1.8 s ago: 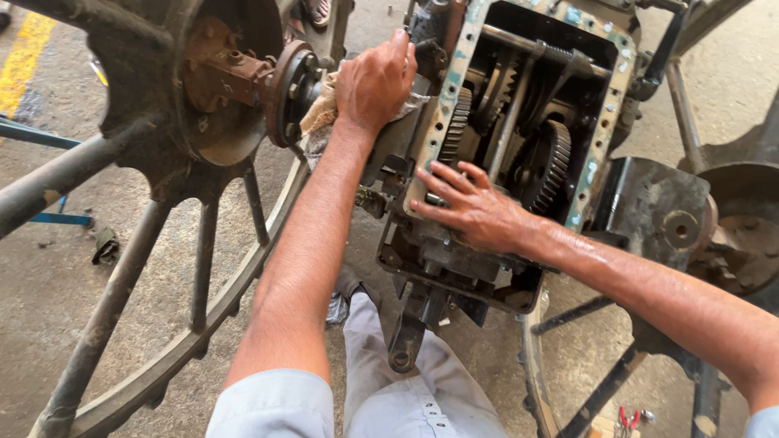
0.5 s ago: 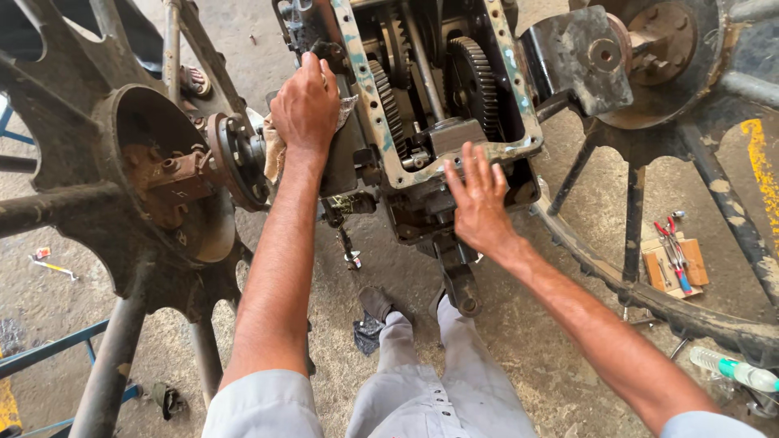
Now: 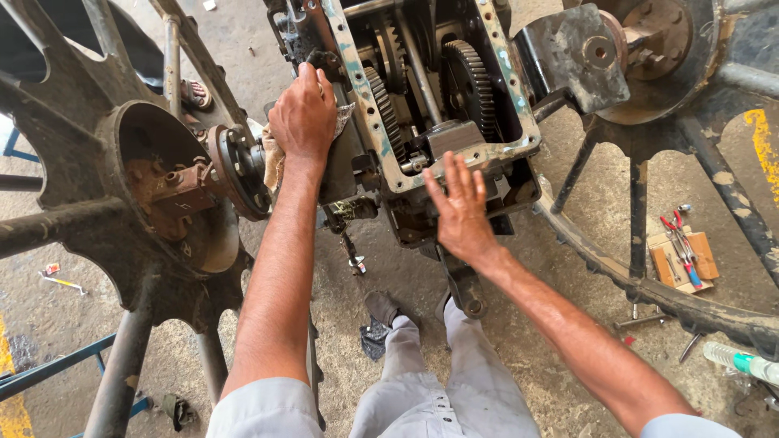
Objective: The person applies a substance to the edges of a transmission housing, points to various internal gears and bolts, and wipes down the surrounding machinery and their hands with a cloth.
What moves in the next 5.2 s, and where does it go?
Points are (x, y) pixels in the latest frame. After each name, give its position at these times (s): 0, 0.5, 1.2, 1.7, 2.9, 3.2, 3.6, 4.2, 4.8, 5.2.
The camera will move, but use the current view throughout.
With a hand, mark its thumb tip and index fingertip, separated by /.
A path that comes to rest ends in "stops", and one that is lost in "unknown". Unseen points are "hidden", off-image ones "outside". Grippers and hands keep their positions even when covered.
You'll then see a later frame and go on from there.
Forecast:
left hand: (320, 71)/(312, 83) (325, 71)/(317, 83) (330, 73)/(322, 88) (330, 73)/(322, 88) (330, 73)/(321, 88) (330, 74)/(323, 90) (331, 73)/(323, 89) (335, 79)/(328, 95) (348, 92)/(339, 104) (345, 93)/(338, 105)
right hand: (452, 203)/(429, 168) (470, 194)/(452, 156) (486, 198)/(478, 157) (464, 194)/(451, 154) (480, 190)/(463, 153) (490, 184)/(469, 155) (479, 189)/(462, 152) (511, 189)/(491, 164) (503, 174)/(495, 137) (514, 186)/(504, 148)

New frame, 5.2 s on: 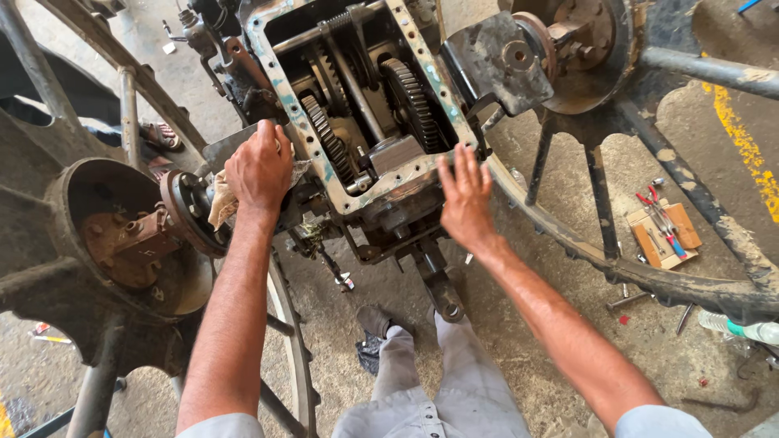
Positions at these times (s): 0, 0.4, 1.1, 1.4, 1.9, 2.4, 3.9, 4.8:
right hand: (459, 190)/(443, 155) (431, 201)/(411, 168) (476, 186)/(453, 157) (456, 186)/(437, 152) (493, 156)/(473, 121) (495, 153)/(466, 120) (487, 136)/(455, 95) (481, 128)/(452, 87)

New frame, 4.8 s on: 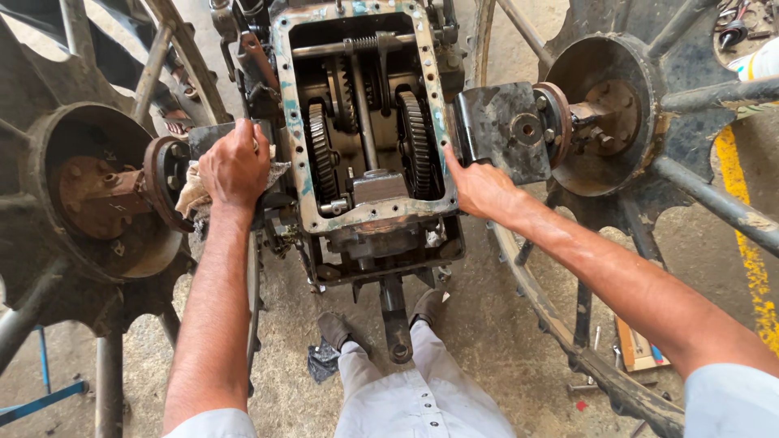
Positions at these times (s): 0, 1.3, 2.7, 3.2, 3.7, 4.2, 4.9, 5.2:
right hand: (468, 187)/(451, 140) (468, 210)/(454, 160) (419, 169)/(443, 127) (428, 182)/(455, 142) (439, 150)/(451, 133) (429, 137)/(437, 118) (463, 120)/(440, 108) (478, 57)/(436, 42)

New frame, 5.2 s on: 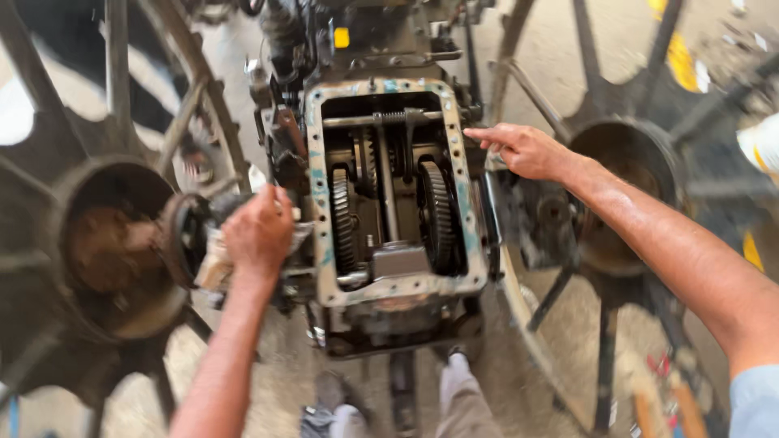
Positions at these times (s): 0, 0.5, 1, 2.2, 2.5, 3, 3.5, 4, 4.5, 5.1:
crumpled beige cloth: (217, 258) (229, 258) (227, 260) (249, 149) (225, 85) (232, 124) stops
left hand: (283, 189)/(275, 202) (275, 185)/(270, 198) (266, 185)/(264, 201) (289, 120)/(277, 137) (288, 52)/(278, 74) (272, 67)/(265, 79) (274, 64)/(265, 72) (271, 64)/(260, 70) (271, 62)/(262, 67) (272, 63)/(259, 63)
right hand: (505, 144)/(465, 128) (493, 144)/(456, 145) (482, 159)/(459, 177) (486, 111)/(451, 94) (484, 105)/(449, 88) (487, 105)/(451, 80) (484, 128)/(449, 101) (486, 124)/(457, 114) (487, 136)/(450, 121) (488, 159)/(455, 158)

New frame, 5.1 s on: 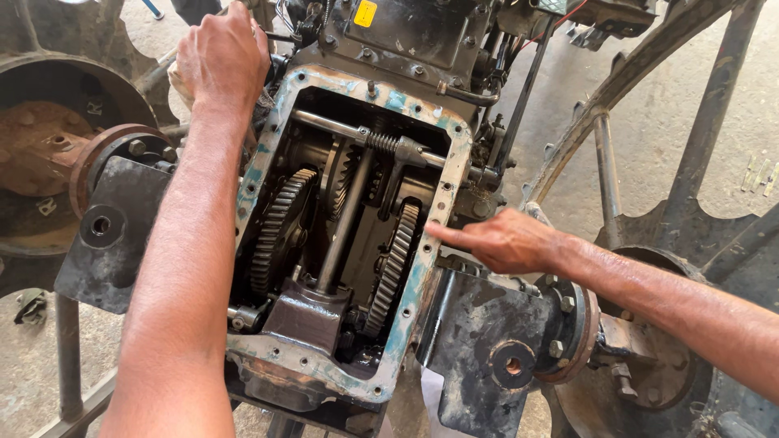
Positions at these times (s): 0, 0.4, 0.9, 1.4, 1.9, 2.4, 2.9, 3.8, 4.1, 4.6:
crumpled beige cloth: (178, 80) (180, 80) (182, 82) (184, 81) (182, 79) (196, 74) (203, 83) (196, 90) (194, 86) (198, 93)
left hand: (250, 20)/(236, 15) (251, 20)/(240, 23) (254, 23)/(241, 27) (257, 21)/(247, 30) (253, 20)/(245, 32) (245, 49)/(250, 46) (264, 35)/(264, 44) (273, 37)/(260, 49) stops
right hand: (477, 244)/(431, 229) (479, 231)/(437, 202) (495, 162)/(457, 113) (490, 163)/(454, 110) (460, 161)/(432, 100) (437, 161)/(427, 106) (442, 166)/(448, 107) (425, 160)/(467, 132) (394, 144)/(427, 118) (365, 131)/(402, 96)

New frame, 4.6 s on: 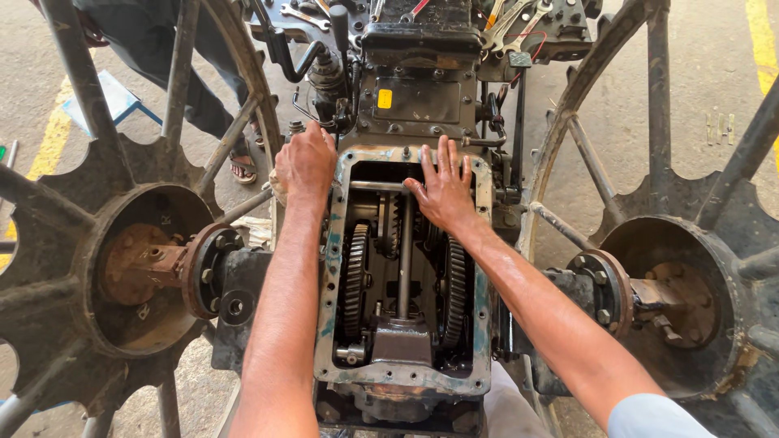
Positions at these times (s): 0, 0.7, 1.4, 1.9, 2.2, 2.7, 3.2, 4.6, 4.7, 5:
right hand: (408, 179)/(426, 146) (432, 179)/(422, 153) (434, 184)/(420, 157) (392, 190)/(387, 145) (394, 184)/(384, 142) (434, 188)/(426, 160) (431, 172)/(410, 153) (359, 112)/(343, 104) (364, 108)/(345, 102) (378, 111)/(353, 110)

